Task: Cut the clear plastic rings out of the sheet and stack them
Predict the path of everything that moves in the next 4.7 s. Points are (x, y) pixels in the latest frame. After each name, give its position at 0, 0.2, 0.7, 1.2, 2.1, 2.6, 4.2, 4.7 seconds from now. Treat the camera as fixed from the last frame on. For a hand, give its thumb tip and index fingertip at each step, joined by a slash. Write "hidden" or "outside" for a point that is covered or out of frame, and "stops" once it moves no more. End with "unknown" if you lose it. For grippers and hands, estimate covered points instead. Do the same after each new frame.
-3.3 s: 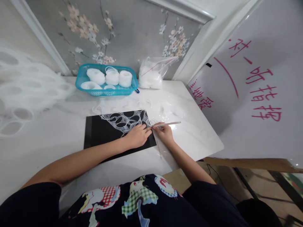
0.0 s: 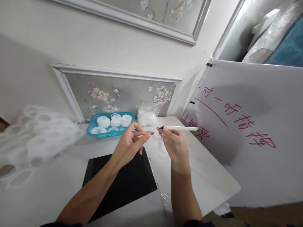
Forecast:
white craft knife: (179, 128) (155, 135) (131, 143) (129, 151) (99, 172) stops
bunch of clear plastic rings: (162, 136) (137, 142) (114, 158) (112, 149) (110, 136) (118, 152) (120, 163) (123, 165)
left hand: (151, 134)/(141, 134) (132, 136)/(121, 137) (121, 143)/(112, 139) (123, 146)/(120, 142) (106, 132)/(106, 127) (122, 147)/(119, 133) (118, 162)/(82, 127) (124, 173)/(101, 129)
right hand: (163, 129)/(164, 128) (138, 140)/(139, 139) (118, 155)/(119, 155) (108, 170)/(107, 170) (121, 163)/(128, 167) (131, 137)/(111, 159) (123, 206)/(105, 190) (127, 162)/(116, 161)

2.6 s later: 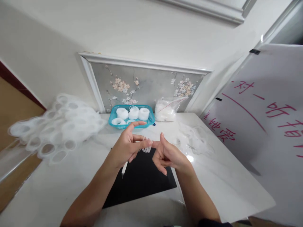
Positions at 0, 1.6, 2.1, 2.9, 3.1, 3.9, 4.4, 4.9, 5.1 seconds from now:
bunch of clear plastic rings: (146, 146) (153, 158) (159, 161) (162, 157) (167, 157) (162, 146) (168, 143) (152, 146) (147, 141)
left hand: (154, 142)/(146, 125) (150, 156)/(116, 117) (158, 169)/(140, 122) (157, 166)/(151, 124) (157, 161)/(146, 119) unknown
right hand: (159, 132)/(137, 150) (158, 202)/(138, 181) (160, 158)/(149, 156) (154, 170)/(154, 159) (159, 163)/(158, 150) (165, 131)/(161, 134) (169, 132)/(168, 133) (149, 145)/(145, 150) (147, 150)/(143, 158)

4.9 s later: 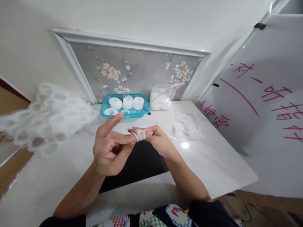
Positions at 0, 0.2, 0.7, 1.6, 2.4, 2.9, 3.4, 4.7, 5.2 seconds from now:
white craft knife: (121, 152) (121, 152) (121, 152) (121, 152) (121, 152) (121, 152) (121, 152) (129, 147) (134, 143)
bunch of clear plastic rings: (140, 135) (134, 130) (104, 111) (112, 110) (111, 112) (112, 116) stops
clear plastic sheet with rows of rings: hidden hidden hidden hidden hidden hidden hidden (50, 126) (44, 124)
right hand: (136, 134)/(133, 139) (134, 139)/(130, 148) (179, 112)/(175, 111) (205, 112)/(204, 113) (195, 113)/(192, 114) (191, 114)/(189, 115) (184, 114)/(181, 116) (135, 149)/(129, 145) (138, 152)/(135, 150)

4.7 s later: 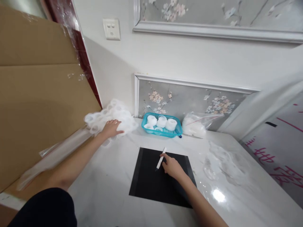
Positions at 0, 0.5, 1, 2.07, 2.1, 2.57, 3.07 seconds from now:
white craft knife: (161, 158) (167, 156) (149, 152) (122, 139) (122, 139) (118, 139) (122, 134)
clear plastic sheet with rows of rings: (113, 123) (113, 120) (113, 121) (108, 128) (108, 128) (107, 129) (108, 127)
left hand: (123, 132)/(121, 125) (121, 126)/(119, 128) (113, 118)/(110, 121) (108, 142)/(111, 138) (108, 142)/(110, 139) (103, 136)/(101, 140) (106, 141)/(104, 140)
right hand: (165, 163)/(160, 157) (167, 167)/(164, 164) (147, 160)/(149, 153) (111, 139)/(111, 141) (111, 139)/(111, 141) (111, 139)/(113, 142) (111, 135)/(110, 135)

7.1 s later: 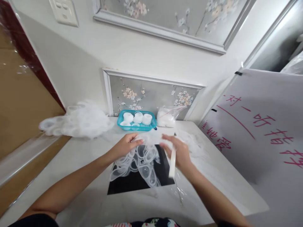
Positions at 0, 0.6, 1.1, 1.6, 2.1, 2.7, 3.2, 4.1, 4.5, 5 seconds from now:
white craft knife: (173, 160) (149, 156) (169, 140) (181, 99) (174, 171) (162, 140) (169, 138) (157, 149) (151, 155) (139, 164)
clear plastic sheet with rows of rings: (144, 163) (129, 164) (126, 155) (140, 120) (142, 167) (141, 163) (140, 156) (140, 152) (137, 153) (136, 154)
right hand: (158, 145)/(157, 138) (139, 150)/(141, 141) (150, 131)/(156, 137) (168, 90)/(178, 98) (165, 168)/(166, 164) (161, 135)/(160, 136) (165, 128)/(165, 130) unknown

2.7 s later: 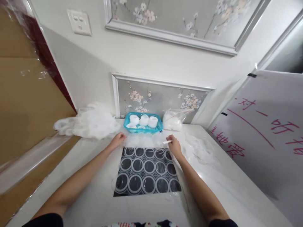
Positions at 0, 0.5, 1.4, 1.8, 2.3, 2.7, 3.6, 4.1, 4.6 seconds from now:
white craft knife: (168, 142) (175, 140) (164, 151) (157, 157) (145, 165) (144, 164) (143, 173) (149, 154) (140, 153)
clear plastic sheet with rows of rings: (147, 164) (146, 157) (146, 153) (143, 154) stops
left hand: (130, 134)/(129, 134) (130, 128)/(128, 131) (123, 159)/(124, 159) (131, 189)/(131, 187) (132, 194)/(132, 190) (133, 195)/(131, 194) (134, 196)/(131, 193) (134, 188)/(132, 183) (134, 186)/(132, 169)
right hand: (167, 137)/(166, 138) (171, 130)/(171, 132) unknown

